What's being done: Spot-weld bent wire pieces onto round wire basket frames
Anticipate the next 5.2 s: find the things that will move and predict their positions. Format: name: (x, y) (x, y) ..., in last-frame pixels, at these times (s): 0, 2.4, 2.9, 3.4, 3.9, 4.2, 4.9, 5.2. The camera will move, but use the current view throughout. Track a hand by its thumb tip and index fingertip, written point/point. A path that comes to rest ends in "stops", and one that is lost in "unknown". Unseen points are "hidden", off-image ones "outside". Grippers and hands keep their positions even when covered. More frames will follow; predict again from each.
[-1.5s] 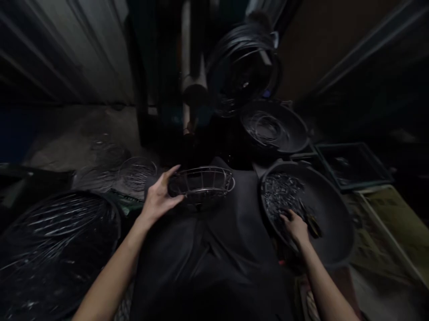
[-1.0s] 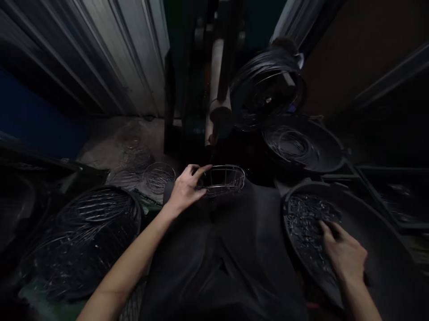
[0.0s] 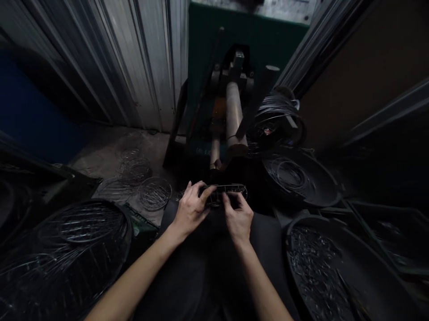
round wire basket frame: (218, 194) (223, 228) (225, 224) (226, 206) (220, 197) (218, 191) (219, 183) (219, 182)
small bent wire piece: hidden hidden hidden hidden (227, 194) (225, 188) (223, 180) (223, 180)
left hand: (206, 205)/(215, 187) (211, 241)/(203, 207) (203, 229)/(206, 207) (211, 211)/(221, 193) (207, 205)/(216, 186) (206, 200)/(212, 181) (207, 192)/(211, 174) (208, 190)/(212, 172)
right hand: (225, 194)/(224, 196) (312, 313)/(310, 316) (333, 295)/(332, 302) (242, 221)/(243, 222) (227, 200)/(226, 202) (224, 195)/(224, 195) (222, 188)/(222, 188) (223, 186)/(223, 186)

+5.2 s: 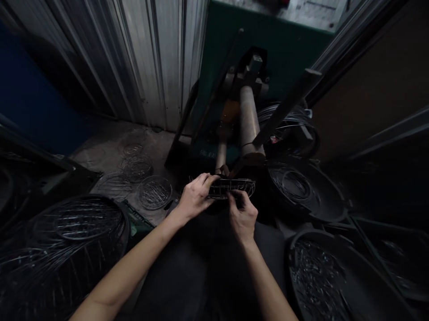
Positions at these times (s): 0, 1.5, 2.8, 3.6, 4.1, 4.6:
round wire basket frame: (225, 189) (227, 230) (223, 211) (224, 191) (224, 185) (222, 184)
small bent wire piece: hidden hidden (239, 211) (233, 191) (231, 185) (231, 185)
left hand: (213, 196)/(219, 178) (200, 237)/(203, 210) (215, 217)/(228, 201) (214, 203)/(220, 187) (213, 194)/(218, 181) (213, 193)/(217, 182)
right hand: (230, 194)/(229, 194) outside (238, 213)/(239, 217) (232, 199)/(231, 198) (230, 191)/(229, 191) (230, 190)/(228, 189)

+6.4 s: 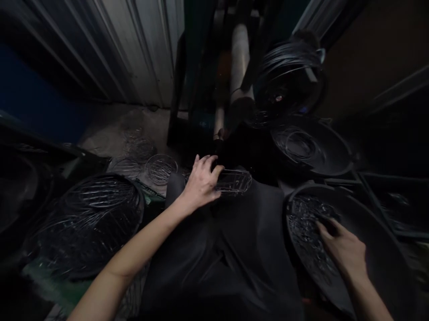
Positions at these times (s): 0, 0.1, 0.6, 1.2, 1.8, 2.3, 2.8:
round wire basket frame: (225, 181) (224, 181) (225, 172) (221, 159) (221, 151) (218, 149) (217, 167)
small bent wire piece: hidden hidden (232, 173) (226, 157) (226, 148) (226, 147) hidden
left hand: (218, 190)/(222, 168) (218, 189)/(222, 167) (218, 181)/(222, 161) (215, 169)/(219, 149) (215, 160)/(219, 141) (214, 153)/(219, 138) (211, 173)/(222, 160)
right hand: (314, 221)/(315, 217) (288, 207)/(287, 205) (230, 176)/(233, 182) (224, 162)/(224, 165) (225, 153)/(225, 156) (225, 152)/(224, 154) (295, 174)/(300, 171)

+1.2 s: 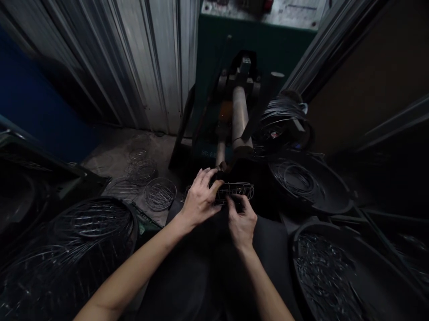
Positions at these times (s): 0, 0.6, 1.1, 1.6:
round wire basket frame: (225, 193) (225, 184) (221, 182) (221, 201)
small bent wire piece: (229, 191) (229, 182) (230, 181) hidden
left hand: (218, 202)/(223, 183) (219, 193)/(223, 174) (218, 185)/(223, 172) (214, 207)/(226, 196)
right hand: (228, 197)/(228, 198) (229, 187)/(228, 189) (228, 186)/(228, 186) (300, 216)/(303, 212)

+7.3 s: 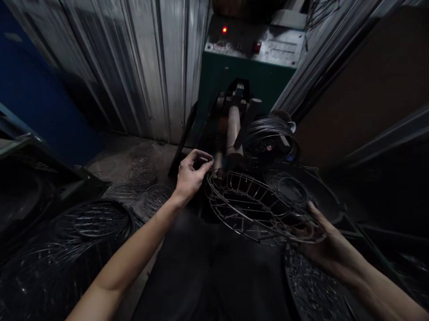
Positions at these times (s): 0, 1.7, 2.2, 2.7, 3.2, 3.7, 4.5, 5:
round wire basket frame: (260, 207) (249, 213) (261, 197) (258, 201) (257, 201) (254, 205) (256, 201) (255, 201)
left hand: (214, 161)/(212, 161) (202, 177)/(198, 175) (208, 172)/(204, 171) (202, 170)/(199, 169) (208, 166)/(205, 165) (213, 168)/(211, 167) (212, 167)/(208, 163) (210, 162)/(206, 159)
right hand: (299, 207)/(293, 210) (296, 206)/(286, 206) (301, 183)/(288, 185) (299, 200)/(291, 197) (303, 198)/(288, 197) (295, 208)/(286, 209) (301, 202)/(288, 199) (300, 208)/(290, 204)

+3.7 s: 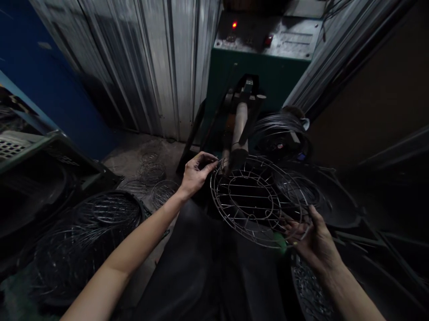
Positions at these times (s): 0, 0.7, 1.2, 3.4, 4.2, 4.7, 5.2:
round wire basket frame: (257, 200) (260, 196) (258, 196) (188, 257) (186, 253) (193, 252) (205, 199)
left hand: (217, 162)/(216, 161) (216, 161)/(212, 157) (215, 157)/(211, 153) (154, 242)/(153, 230) (151, 241)/(151, 232) (155, 229)/(154, 220) (176, 148)/(170, 143)
right hand: (301, 204)/(291, 206) (307, 199)/(294, 196) (307, 204)/(295, 200) (257, 268)/(257, 262) (225, 260)/(220, 265) (242, 248)/(233, 249) (246, 194)/(235, 205)

